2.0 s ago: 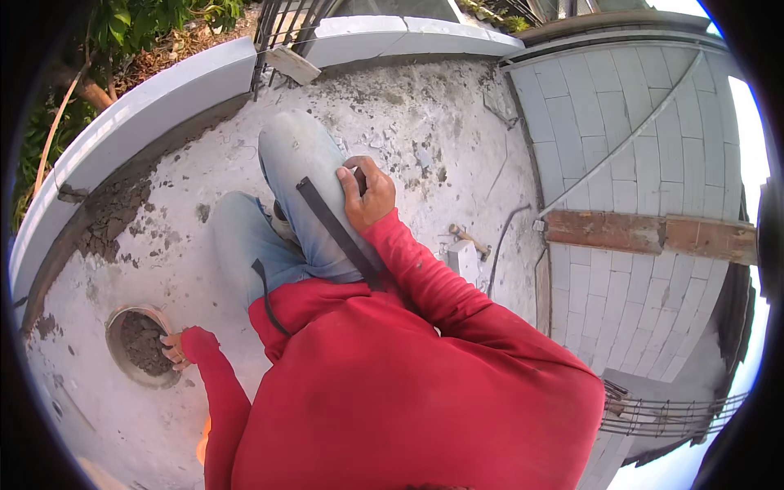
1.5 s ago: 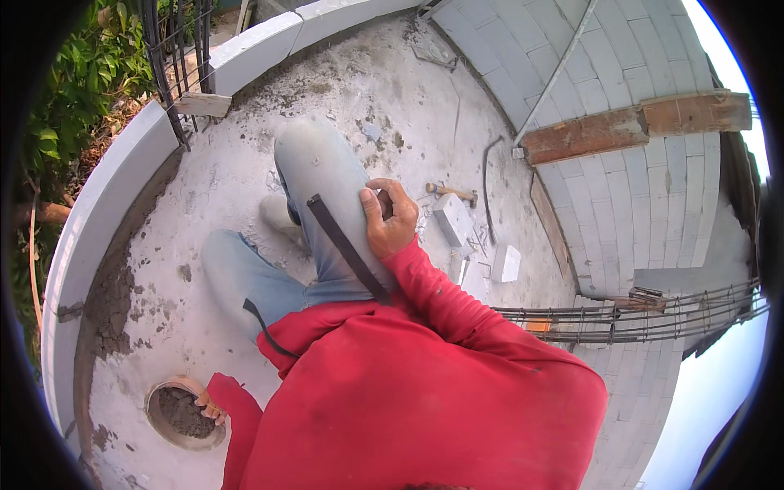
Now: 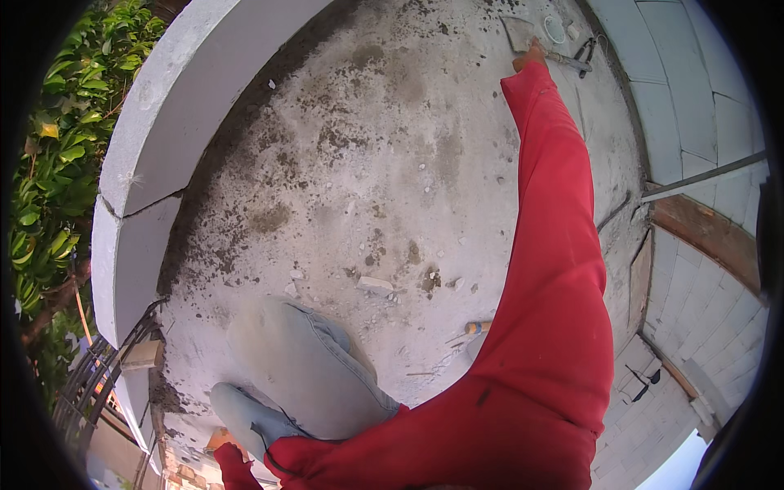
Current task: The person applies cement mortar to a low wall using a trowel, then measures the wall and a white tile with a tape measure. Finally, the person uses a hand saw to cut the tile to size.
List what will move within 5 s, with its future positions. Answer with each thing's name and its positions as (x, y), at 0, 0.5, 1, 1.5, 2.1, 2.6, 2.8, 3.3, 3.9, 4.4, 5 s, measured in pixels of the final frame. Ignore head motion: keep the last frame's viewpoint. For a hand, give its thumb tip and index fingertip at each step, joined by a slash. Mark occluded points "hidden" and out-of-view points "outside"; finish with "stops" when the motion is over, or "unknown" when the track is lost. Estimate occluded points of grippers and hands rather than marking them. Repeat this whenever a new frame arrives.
metal trowel with long handle: (534, 45) (518, 36) (493, 81) (403, 193) (176, 442) (164, 404) (172, 391) (155, 405) (162, 397) (159, 411) (161, 403)
left hand: (246, 457)/(240, 454) (257, 466)/(256, 465) (246, 450)/(249, 451) (244, 437)/(251, 437) (232, 403)/(235, 398) (216, 468)/(212, 451) (201, 465)/(199, 455) (190, 460)/(185, 455) (194, 458)/(189, 449) (195, 458)/(191, 449) unknown
right hand: (510, 56)/(529, 32) (496, 52)/(521, 38) (479, 94)/(503, 87) (409, 197)/(419, 183) (183, 436)/(171, 423) (170, 390)/(160, 378) (176, 375)/(169, 365) (157, 387)/(152, 382) (165, 380)/(164, 377) (164, 392)/(160, 390) (164, 386)/(162, 383)

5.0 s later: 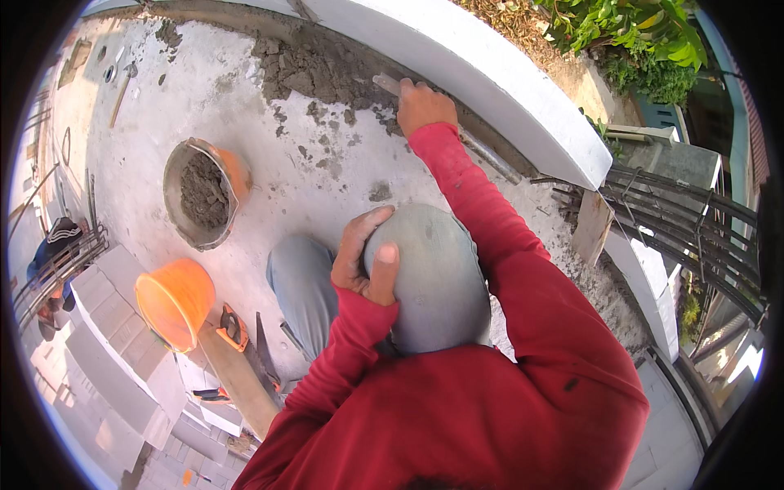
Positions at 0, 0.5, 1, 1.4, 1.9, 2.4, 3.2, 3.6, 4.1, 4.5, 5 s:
metal trowel with long handle: (414, 100) (405, 102) (394, 108) (398, 117) (402, 105) (405, 102) (394, 106) (399, 96) (394, 92) (392, 99) (384, 106)
right hand: (409, 99)/(410, 94) (399, 103)/(398, 94) (390, 108)/(388, 97) (393, 117)/(389, 107) (400, 110)/(396, 98) (401, 110)/(398, 99) (392, 111)/(390, 99) (396, 98)/(396, 87) (393, 93)/(393, 83) (388, 96)/(388, 90) (383, 105)/(384, 97)

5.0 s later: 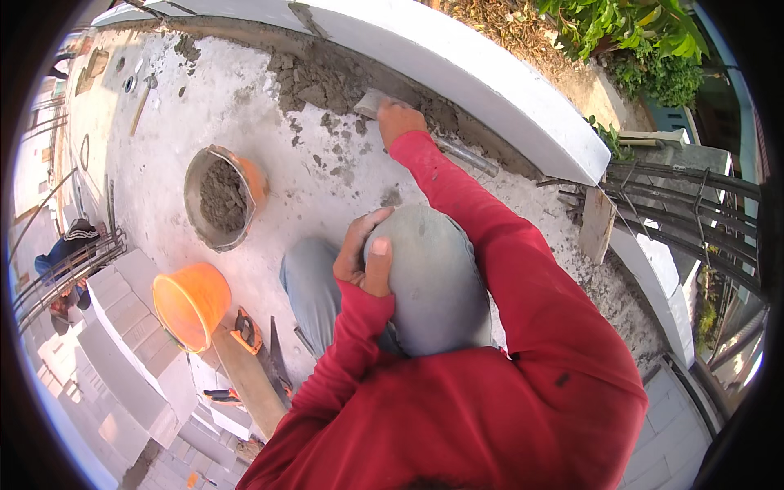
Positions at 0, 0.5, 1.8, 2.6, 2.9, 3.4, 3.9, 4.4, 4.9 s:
metal trowel with long handle: (392, 116) (377, 103) (409, 147) (402, 166) stops
right hand: (391, 116)/(392, 108) (374, 107)/(371, 97) (400, 147)/(402, 139) (395, 166)/(395, 158) (398, 169)/(396, 160) stops

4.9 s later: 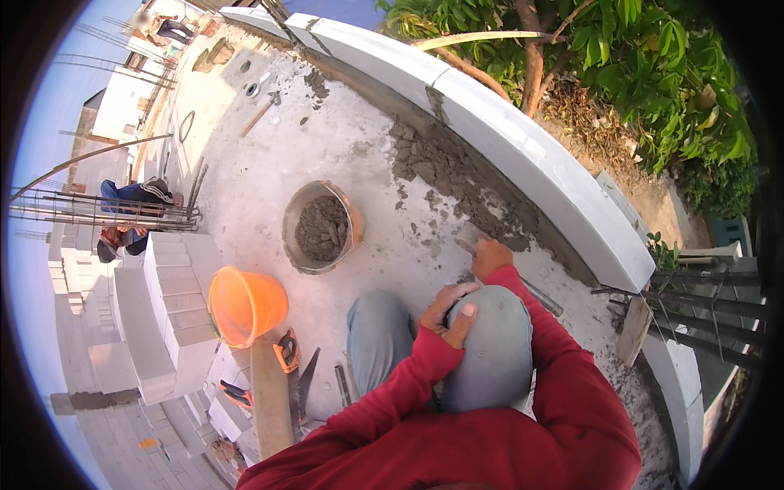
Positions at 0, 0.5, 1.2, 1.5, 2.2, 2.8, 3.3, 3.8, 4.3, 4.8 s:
metal trowel with long handle: (485, 252) (484, 251) (482, 251) (484, 249) (486, 246) (489, 244) (488, 242) (489, 243) (488, 243) (469, 238)
right hand: (480, 254)/(480, 251) (476, 254)/(480, 247) (479, 253)/(479, 250) (481, 255)/(483, 251) (482, 254)/(486, 250) (483, 253)/(488, 248) (483, 250)/(489, 246) (482, 252)/(490, 246) (480, 252)/(490, 246) (466, 252)/(466, 231)

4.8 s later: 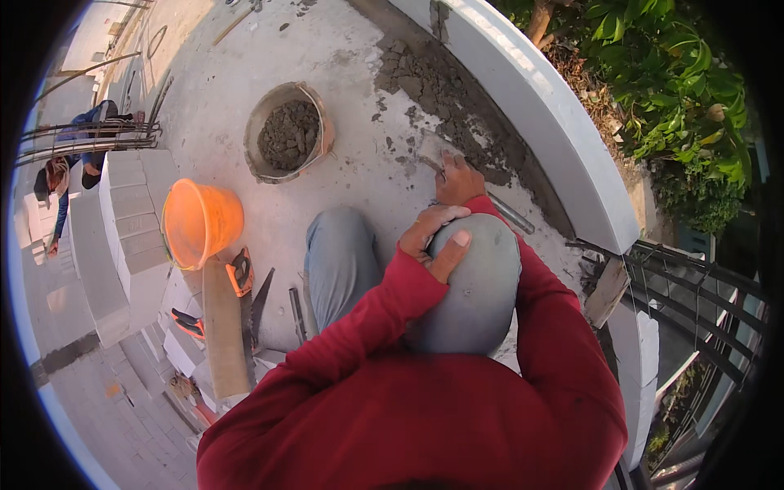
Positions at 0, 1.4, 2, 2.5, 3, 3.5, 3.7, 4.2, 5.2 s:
metal trowel with long handle: (447, 165) (437, 188) stops
left hand: (461, 234)/(465, 212) (360, 238)/(352, 233) (328, 334)/(320, 338) (286, 466)/(277, 469) (129, 296)/(134, 293) (123, 257)/(124, 261) (103, 217)/(107, 220) (95, 133)/(100, 139) (132, 81)/(153, 100)
right hand: (443, 179)/(447, 157) (432, 249)/(443, 218) (459, 316)/(465, 295) (481, 327)/(496, 305) (356, 24)/(371, 32) outside outside outside (125, 53)/(132, 51)

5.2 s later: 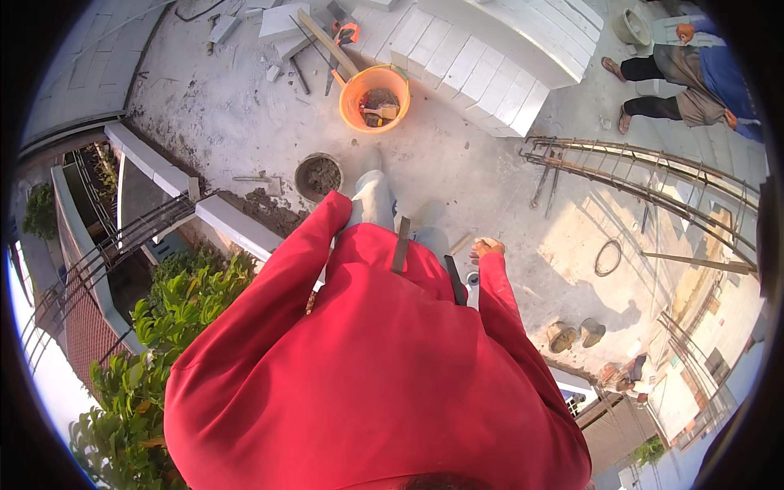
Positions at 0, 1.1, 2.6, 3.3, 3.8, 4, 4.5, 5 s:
yellow and black tape measure: (371, 119) (367, 105) (571, 344) (632, 386) (635, 387) (639, 391) (631, 384) (639, 393)
left hand: (357, 207)/(342, 194) (361, 206)/(329, 210) (563, 310)/(556, 302) (689, 293)/(684, 290) (697, 309)/(693, 306) (701, 318)/(697, 315) (677, 326)/(671, 319) (637, 381)/(635, 377)
right hand: (477, 238)/(476, 237) (373, 119)/(378, 115) (565, 332)/(570, 326) (611, 367)/(608, 358) (619, 372)/(617, 361) (628, 379)/(627, 370) (628, 380)/(626, 375) (636, 390)/(635, 385)

